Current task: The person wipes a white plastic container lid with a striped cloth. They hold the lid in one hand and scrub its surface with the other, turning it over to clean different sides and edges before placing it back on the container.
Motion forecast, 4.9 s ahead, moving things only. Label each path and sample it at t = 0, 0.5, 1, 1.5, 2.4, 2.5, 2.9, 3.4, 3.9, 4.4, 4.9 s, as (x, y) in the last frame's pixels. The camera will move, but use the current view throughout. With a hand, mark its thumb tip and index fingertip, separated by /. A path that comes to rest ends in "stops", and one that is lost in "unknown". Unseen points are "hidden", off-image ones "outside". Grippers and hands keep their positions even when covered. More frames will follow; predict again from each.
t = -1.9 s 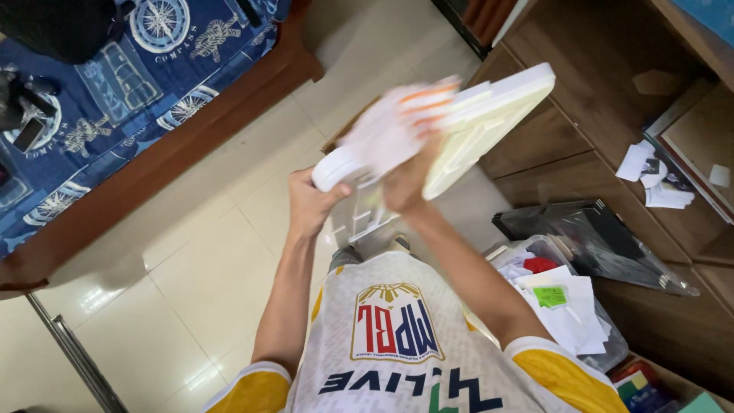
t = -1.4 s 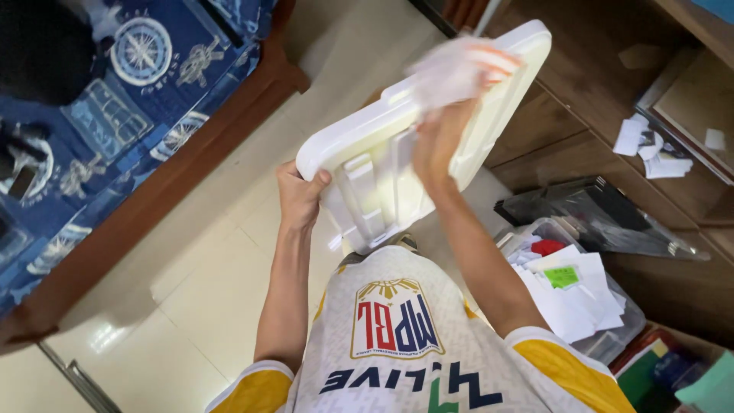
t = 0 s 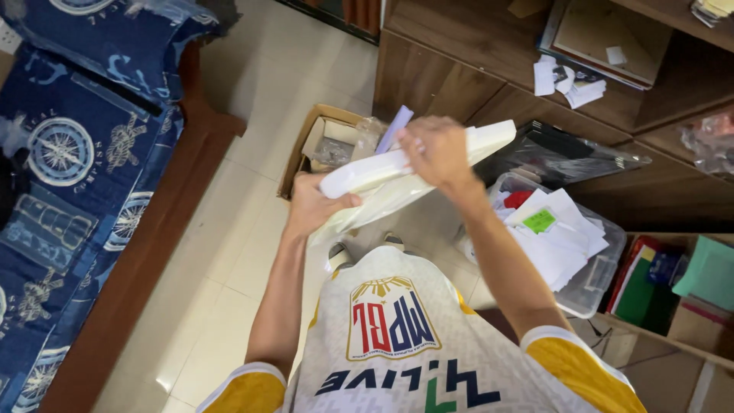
white plastic container lid: (401, 180) (439, 171) (463, 180) (379, 177) (304, 150) (299, 152) (304, 160) (309, 156) (321, 162) (341, 170) (389, 186)
orange-striped white cloth: (411, 142) (522, 86) (478, 168) (400, 197) (263, 214) (242, 207) (222, 180) (216, 165) (260, 156) (311, 201) (347, 214)
left hand: (360, 201)/(351, 190) (402, 184)/(395, 171) (442, 205)/(425, 192) (311, 165)/(279, 170) (250, 233)/(239, 188) (246, 237)/(238, 191) (229, 242)/(228, 185) (223, 231)/(225, 172) (230, 237)/(239, 178) (263, 242)/(280, 195) (338, 209)/(338, 188)
right hand: (401, 134)/(405, 139) (539, 98)/(521, 104) (466, 186)/(481, 160) (384, 216)/(406, 193) (277, 232)/(261, 219) (254, 221)/(238, 210) (225, 200)/(218, 187) (221, 182)/(214, 173) (263, 150)/(269, 144) (305, 172)/(315, 175) (343, 190)/(357, 197)

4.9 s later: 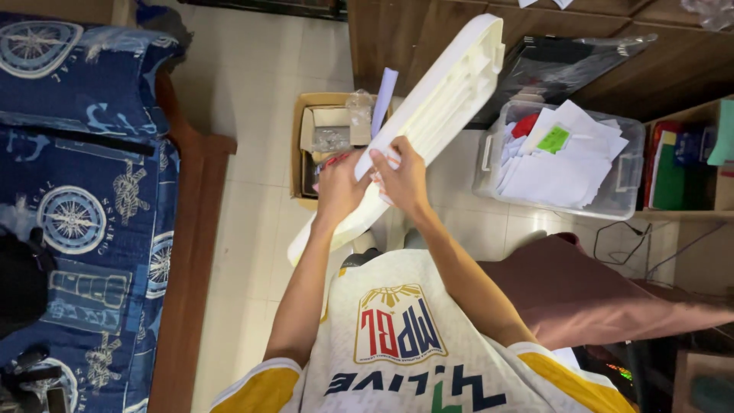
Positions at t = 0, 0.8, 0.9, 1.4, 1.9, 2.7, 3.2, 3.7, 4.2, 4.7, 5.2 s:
white plastic container lid: (419, 132) (510, 97) (508, 94) (482, 81) (479, 84) (479, 86) (471, 90) (480, 125) (467, 136) (469, 123) (477, 100)
orange-striped white cloth: (384, 174) (466, 68) (458, 72) (436, 74) (404, 107) (437, 41) (418, 56) (520, 16) (494, 43) (453, 73) (447, 37)
left hand: (375, 171)/(369, 152) (418, 119)/(412, 97) (419, 117)/(412, 94) (404, 119)/(395, 97) (389, 127)/(380, 106) (389, 137)/(380, 115) (378, 146)/(370, 122) (379, 168)/(377, 139) (385, 181)/(381, 150) (427, 103)/(417, 85) (423, 71)/(410, 51)
right hand: (374, 152)/(389, 154) (456, 86)/(471, 59) (447, 86)/(456, 58) (421, 104)/(429, 67) (397, 125)/(401, 92) (432, 47)/(442, 15) (415, 64)/(420, 33) (532, 17)/outside (490, 51)/(515, 28) (451, 69)/(475, 52) (444, 56)/(464, 13)

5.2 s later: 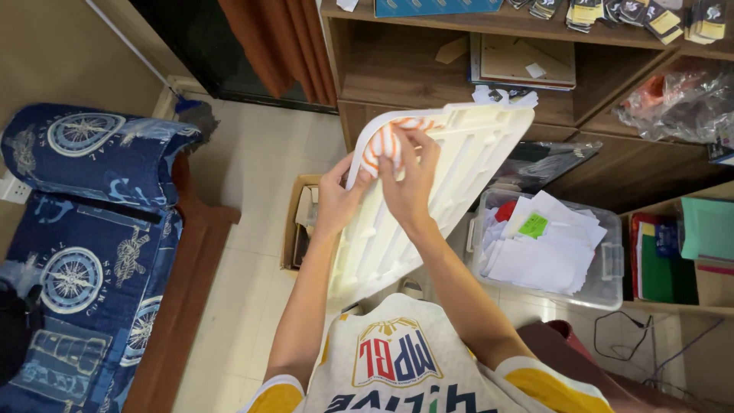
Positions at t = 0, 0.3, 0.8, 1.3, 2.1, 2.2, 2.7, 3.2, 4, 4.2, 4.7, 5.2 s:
white plastic container lid: (419, 195) (423, 197) (426, 198) (419, 199) (407, 194) (411, 192) (390, 204) (378, 214) (365, 208) (367, 209) (357, 194) (401, 202)
orange-striped white cloth: (387, 147) (380, 150) (385, 152) (414, 169) (403, 136) (384, 143) (460, 124) (402, 135) (334, 193) (325, 201) (375, 168) (326, 158)
left hand: (368, 171)/(365, 154) (362, 179)/(359, 156) (362, 189)/(359, 167) (363, 185)/(361, 168) (316, 194)/(324, 179) (326, 193)/(331, 181) (304, 202)/(313, 185) (287, 203)/(299, 190) (332, 221)/(316, 195) (322, 212)/(316, 208) (312, 205)/(308, 190) (305, 216)/(310, 207)
right hand: (387, 160)/(396, 131) (369, 161)/(383, 143) (378, 153)/(397, 150) (416, 170)/(430, 155) (401, 143)/(411, 127) (383, 151)/(390, 138) (475, 125)/(483, 111) (400, 152)/(425, 116) (352, 182)/(330, 173) (342, 188)/(320, 184) (366, 184)/(397, 156) (334, 163)/(329, 145)

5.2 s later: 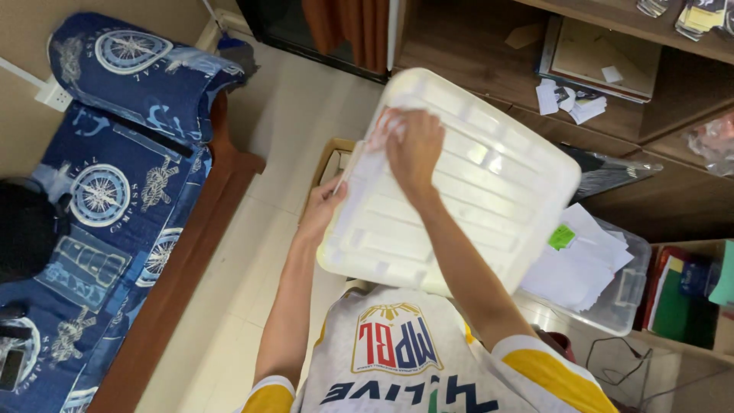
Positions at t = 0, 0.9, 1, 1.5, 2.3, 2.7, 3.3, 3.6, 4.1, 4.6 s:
white plastic container lid: (447, 189) (427, 183) (420, 184) (440, 196) (424, 195) (436, 196) (477, 189) (485, 173) (491, 130) (486, 138)
orange-striped white cloth: (385, 128) (422, 133) (462, 113) (427, 108) (455, 134) (478, 130) (425, 161) (430, 144) (401, 162) (390, 175)
left hand: (348, 183)/(352, 175) (356, 186)/(358, 171) (359, 186)/(358, 170) (349, 194)/(352, 183) (330, 203)/(333, 191) (333, 202)/(334, 186) (388, 173)/(383, 164) (377, 173)/(377, 166) (384, 165)/(383, 159) (379, 175)/(379, 170)
right hand: (392, 135)/(393, 115) (432, 141)/(440, 126) (465, 126)/(479, 114) (431, 118)/(432, 95) (470, 122)/(469, 123) (481, 126)/(486, 107) (435, 156)/(421, 149) (428, 156)/(435, 128) (385, 179)/(392, 166) (382, 186)/(385, 167)

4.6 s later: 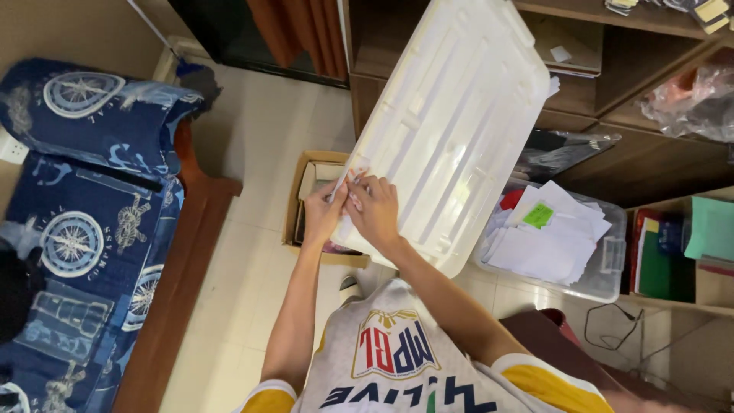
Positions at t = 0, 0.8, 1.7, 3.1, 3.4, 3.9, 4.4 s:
white plastic container lid: (445, 135) (457, 148) (447, 162) (402, 176) (417, 160) (424, 162) (413, 178)
orange-striped white cloth: (356, 186) (402, 149) (404, 149) (405, 197) (372, 157) (371, 158) (405, 135)
left hand: (346, 187)/(346, 181) (350, 201)/(349, 190) (347, 214)/(343, 202) (361, 189)/(355, 163) (358, 175)/(354, 152) (355, 171)/(357, 151) (356, 191)/(353, 167)
right hand: (349, 198)/(349, 179) (393, 163)/(399, 150) (398, 161)/(402, 142) (442, 166)/(435, 169) (378, 168)/(382, 149) (359, 176)/(356, 160) (409, 142)/(417, 130)

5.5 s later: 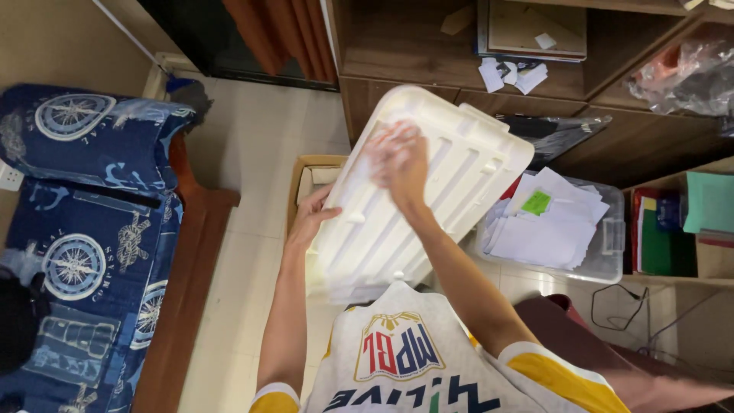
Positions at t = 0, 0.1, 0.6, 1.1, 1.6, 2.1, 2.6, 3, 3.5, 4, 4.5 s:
white plastic container lid: (413, 195) (409, 194) (401, 183) (392, 167) (423, 186) (415, 187) (394, 182) (376, 193) (378, 199) (396, 182) (432, 149)
orange-striped white cloth: (388, 149) (403, 145) (396, 169) (370, 171) (361, 142) (361, 143) (351, 155) (406, 124) (376, 171) (383, 171) (347, 186)
left hand: (340, 213)/(341, 183) (344, 220)/(343, 190) (368, 207)/(366, 174) (352, 162)/(343, 136) (348, 174)/(344, 139) (346, 183)/(343, 145) (339, 183)/(330, 149) (310, 199)/(307, 160) (339, 200)/(336, 174) (359, 197)/(355, 187) (343, 179)/(347, 175)
right hand: (381, 150)/(386, 136) (415, 131)/(407, 129) (396, 147)/(399, 153) (397, 145)/(395, 147) (350, 162)/(360, 153) (353, 158)/(359, 144) (345, 169)/(344, 158) (403, 131)/(422, 113) (381, 176)/(361, 163) (371, 176)/(377, 158) (350, 194)/(345, 174)

